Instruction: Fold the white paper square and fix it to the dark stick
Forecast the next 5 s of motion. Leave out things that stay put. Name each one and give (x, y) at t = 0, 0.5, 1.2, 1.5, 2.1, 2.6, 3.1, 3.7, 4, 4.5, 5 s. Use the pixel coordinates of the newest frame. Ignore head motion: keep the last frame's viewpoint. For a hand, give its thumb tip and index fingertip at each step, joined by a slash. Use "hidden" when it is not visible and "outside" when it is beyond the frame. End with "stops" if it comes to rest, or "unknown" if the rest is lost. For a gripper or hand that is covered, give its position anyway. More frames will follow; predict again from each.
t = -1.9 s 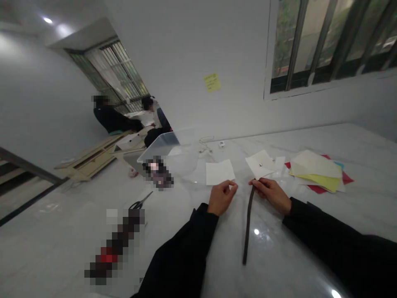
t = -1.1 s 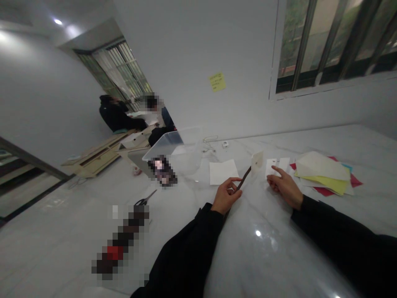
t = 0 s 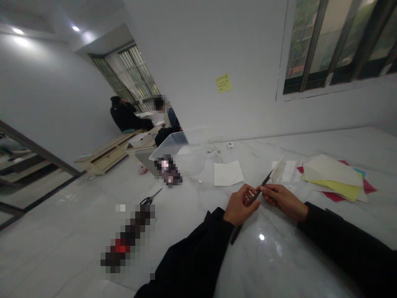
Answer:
dark stick: (249, 208) (254, 208) (254, 210) (253, 209) (242, 205) (240, 201) (239, 201) (239, 200) (259, 208) (260, 220) (261, 238)
white paper square with pinhole: (276, 167) (278, 167) (277, 168) (277, 167) (259, 156) (261, 156) (259, 157) (260, 159) (269, 157) (274, 170) (261, 175)
small metal pin: hidden hidden hidden hidden (259, 156) (262, 156) (260, 157) (262, 160) (262, 163) (261, 169) (261, 175)
left hand: (261, 202)/(257, 195) (198, 173)/(180, 165) (186, 176)/(168, 168) (190, 172)/(176, 163) (255, 193)/(251, 178) (248, 185)/(246, 176) (249, 186)/(250, 185) (249, 186)/(249, 189) (266, 189)/(263, 200) (253, 176)/(257, 179) (258, 179)/(260, 175)
right hand: (261, 187)/(259, 193) (262, 189)/(259, 194) (261, 189)/(258, 194) (261, 188)/(258, 194) (258, 185)/(258, 189) (267, 182)/(265, 170) (265, 182)/(260, 175) (292, 227)/(280, 232) (270, 187)/(260, 183) (262, 195)/(268, 203) (255, 207)/(266, 212)

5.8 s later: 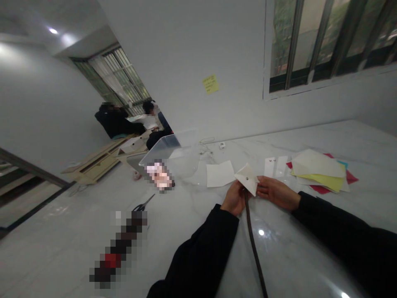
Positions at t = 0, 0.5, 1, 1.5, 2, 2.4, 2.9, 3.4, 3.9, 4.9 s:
dark stick: (252, 238) (247, 240) (244, 237) (241, 238) (242, 239) (242, 241) (242, 240) (243, 241) (243, 239) (246, 234)
white paper square with pinhole: (247, 178) (249, 181) (253, 176) (251, 178) (249, 180) (250, 184) (253, 185) (253, 184) (251, 183) (247, 177)
left hand: (246, 178)/(250, 177) (249, 179)/(253, 180) (239, 174)/(243, 178) (250, 179)/(250, 181) (250, 179)/(250, 181) (252, 182)/(254, 181) (254, 182)/(255, 182) (255, 184)/(255, 181) (251, 181)/(253, 183) (245, 175)/(244, 180)
right hand: (257, 181)/(253, 180) (256, 184)/(252, 184) (259, 179)/(257, 179) (257, 181)/(256, 182) (260, 178)/(261, 171) (257, 185)/(253, 180) (256, 184)/(254, 181) (256, 184)/(254, 182) (257, 181)/(257, 183) (267, 175)/(263, 175)

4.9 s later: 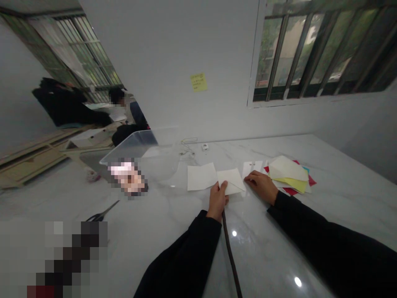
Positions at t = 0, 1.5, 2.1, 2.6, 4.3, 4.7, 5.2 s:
dark stick: (228, 243) hidden (219, 257) (238, 253) (248, 235) stops
white paper square with pinhole: (231, 182) (242, 189) (244, 191) (245, 187) (244, 190) stops
right hand: (248, 180)/(244, 180) (245, 196)/(249, 174) (243, 199)/(250, 174) (251, 194)/(250, 176) stops

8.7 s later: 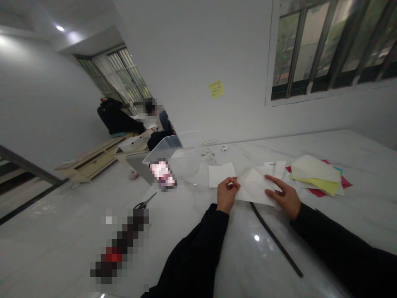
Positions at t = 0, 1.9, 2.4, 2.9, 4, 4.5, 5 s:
dark stick: (267, 229) (267, 229) (267, 229) (267, 229) (249, 236) stops
white paper square with pinhole: (256, 186) (306, 168) (312, 167) stops
white paper square: (221, 175) (221, 175) (221, 175) (221, 175) (231, 169) (256, 194) (260, 190)
left hand: (241, 186)/(238, 185) (250, 184)/(252, 186) unknown
right hand: (267, 190)/(266, 176) (297, 176)/(300, 168) (271, 184)/(267, 172) (271, 187)/(264, 182) (255, 218)/(244, 209) (263, 192)/(262, 190) (266, 188)/(265, 186)

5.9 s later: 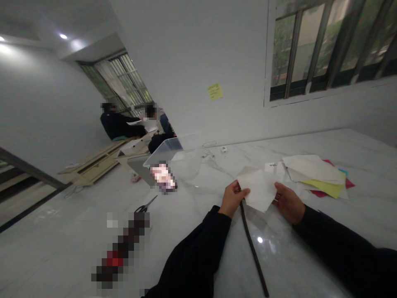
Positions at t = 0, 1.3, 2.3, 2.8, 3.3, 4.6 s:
white paper square: (258, 188) (259, 199) (260, 202) (260, 202) (261, 203) (264, 188)
left hand: (252, 190)/(248, 180) (255, 191)/(255, 192) (257, 196)/(257, 194) (258, 197)/(258, 196) (258, 196)/(258, 196) (262, 196)/(256, 192)
right hand: (274, 183)/(268, 184) (262, 195)/(259, 196) (261, 196)/(259, 199) (261, 197)/(260, 202) (260, 197)/(259, 199) (264, 190)/(261, 195)

